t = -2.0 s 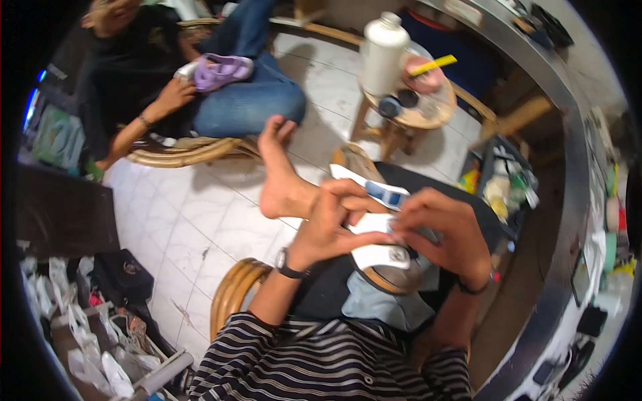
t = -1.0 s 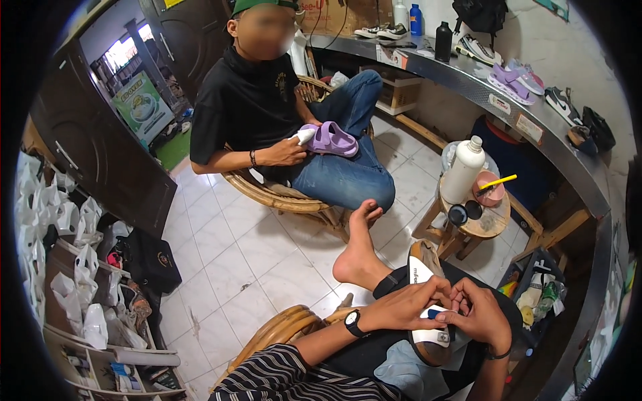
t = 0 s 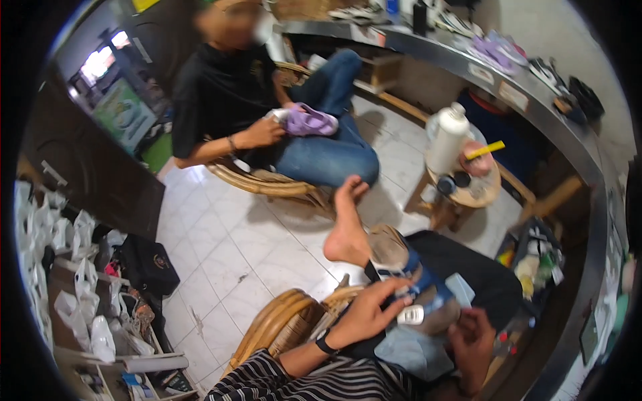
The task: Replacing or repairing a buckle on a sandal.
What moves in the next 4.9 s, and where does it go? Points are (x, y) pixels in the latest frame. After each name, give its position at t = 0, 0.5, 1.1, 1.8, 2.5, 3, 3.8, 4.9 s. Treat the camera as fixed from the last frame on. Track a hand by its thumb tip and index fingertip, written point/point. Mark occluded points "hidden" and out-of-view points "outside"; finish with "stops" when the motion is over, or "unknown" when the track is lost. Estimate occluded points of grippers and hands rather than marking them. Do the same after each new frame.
blue and white buckled sandal: (414, 281) (440, 269) (426, 267) (421, 273) stops
left hand: (405, 300)/(409, 282) (379, 311)/(395, 311) (398, 287)/(403, 265) (407, 320)/(414, 292) (416, 261)/(420, 245) (414, 263)/(418, 254) (421, 255)/(412, 251) (416, 269)/(420, 251)
right hand: (447, 325)/(460, 313) (471, 230)/(474, 219) (448, 217)/(445, 206) (441, 225)/(436, 212) (431, 266)/(439, 248) (430, 268)/(441, 253) (424, 269)/(432, 256) (437, 270)/(447, 259)

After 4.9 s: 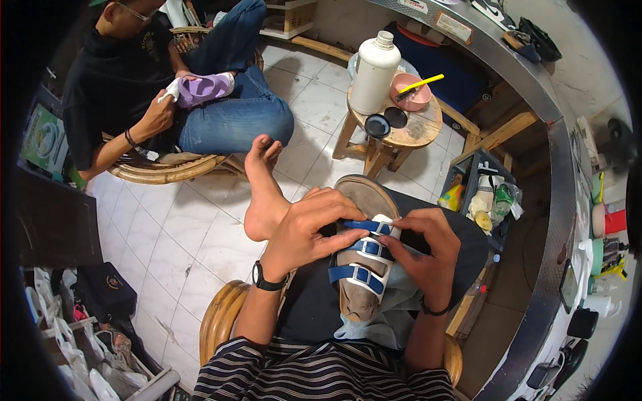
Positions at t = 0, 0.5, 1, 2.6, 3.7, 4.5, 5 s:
blue and white buckled sandal: (363, 247) (366, 249) (363, 249) (363, 250) (393, 258) (384, 257) (379, 258)
left hand: (362, 239)/(363, 217) (375, 241)/(381, 217) (373, 242)/(377, 217) (369, 244)/(377, 227) (409, 266)/(419, 246) (393, 253)/(403, 229) (383, 255)/(395, 234)
right hand: (388, 237)/(399, 224) (384, 237)/(394, 235) (394, 234)/(397, 235) (380, 253)/(393, 232) (410, 277)/(416, 247) (414, 250)/(421, 244) (402, 249)/(414, 241)

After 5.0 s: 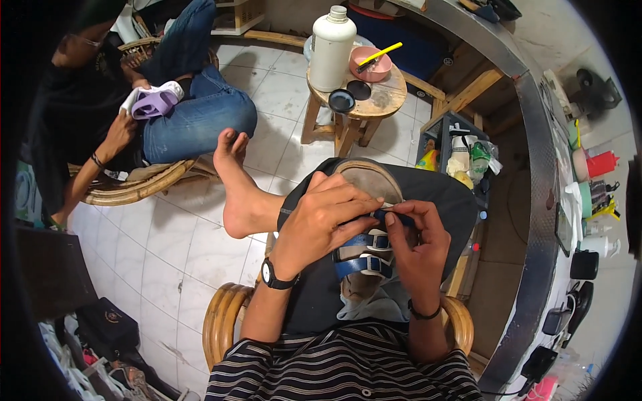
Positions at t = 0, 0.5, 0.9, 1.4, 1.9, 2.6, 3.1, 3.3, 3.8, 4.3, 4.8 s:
left hand: (370, 227)/(378, 203) (371, 220)/(368, 200) (368, 224)/(372, 208) (341, 209)/(345, 195) (341, 209)/(346, 194) (355, 212)/(355, 197) (367, 225)/(369, 199) (367, 224)/(372, 199) (365, 219)/(370, 198) (358, 225)/(365, 192) (341, 191)/(348, 170)
right hand: (389, 218)/(399, 207) (381, 215)/(406, 208) (381, 229)/(404, 206) (360, 233)/(361, 222) (370, 222)/(362, 207) (372, 222)/(374, 206) (381, 220)/(394, 216) (378, 218)/(394, 215) (374, 214)/(388, 210) (380, 216)/(390, 209) (360, 219)/(360, 190)

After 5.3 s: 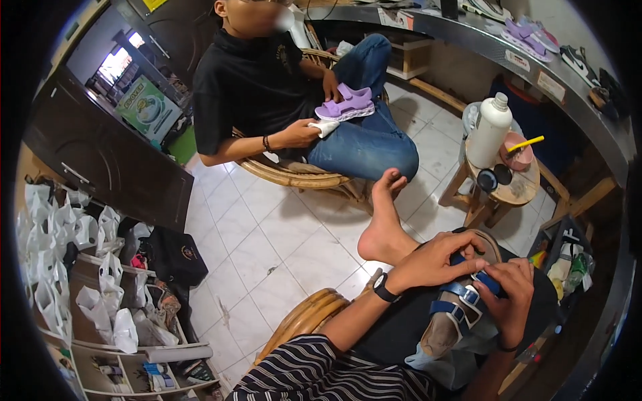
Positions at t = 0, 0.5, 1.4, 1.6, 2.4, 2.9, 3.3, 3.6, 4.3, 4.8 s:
blue and white buckled sandal: (461, 293) (467, 296) (461, 296) (461, 295) (456, 296) (460, 293) (459, 294) (459, 294) (424, 302) (407, 237)
left hand: (483, 267)/(479, 251) (472, 287)/(486, 264) (480, 292)/(482, 271) (479, 285)/(479, 269) (478, 296)/(473, 275) (473, 293)/(471, 273) (436, 264)/(437, 248) (411, 284)/(423, 288) (380, 274)/(440, 276) (344, 231)/(403, 190)
right hand: (479, 285)/(489, 266) (499, 295)/(502, 290) (482, 291)/(487, 283) (482, 290)/(490, 283) (476, 299)/(486, 287) (483, 288)/(489, 287) (509, 287)/(506, 286) (530, 286)/(520, 290) (532, 293)/(523, 298) (529, 290)/(532, 266)

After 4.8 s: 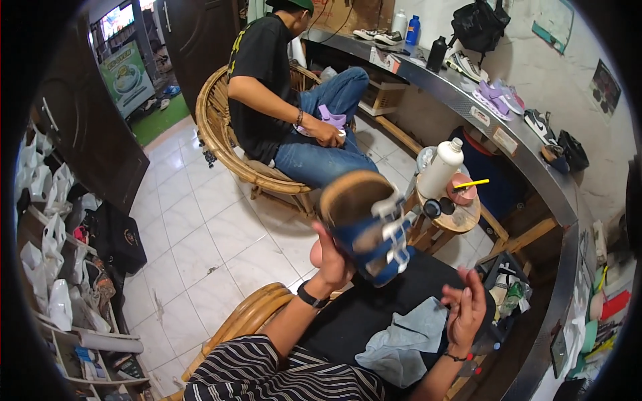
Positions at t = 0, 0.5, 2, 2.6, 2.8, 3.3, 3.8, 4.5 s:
blue and white buckled sandal: (367, 226) (413, 151) (395, 195) (382, 187) (383, 186) (400, 190) (410, 208) (385, 205)
left hand: (309, 221)/(358, 199) (368, 159)/(412, 149) (367, 188)/(429, 194) (381, 190)/(412, 182) (384, 191)/(406, 196) (384, 197)/(413, 219) (388, 188)/(406, 201) (354, 195)/(385, 191)
right hand: (467, 292)/(468, 272) (457, 197)/(471, 157) (478, 211)/(472, 216) (478, 221)/(476, 192) (479, 221)/(472, 199) (443, 224)/(439, 209) (438, 232)/(434, 215) (457, 216)/(460, 207)

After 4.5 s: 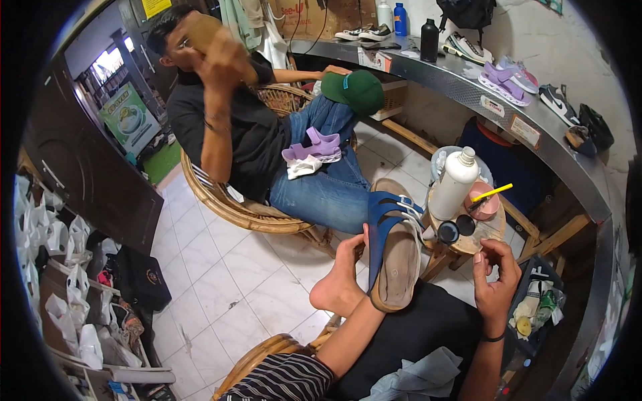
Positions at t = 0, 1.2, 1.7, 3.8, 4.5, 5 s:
right hand: (479, 255)/(483, 243) (509, 257)/(519, 239) (509, 258)/(520, 242) (478, 257)/(480, 249) (385, 331)/(380, 301) (396, 298)/(401, 287)

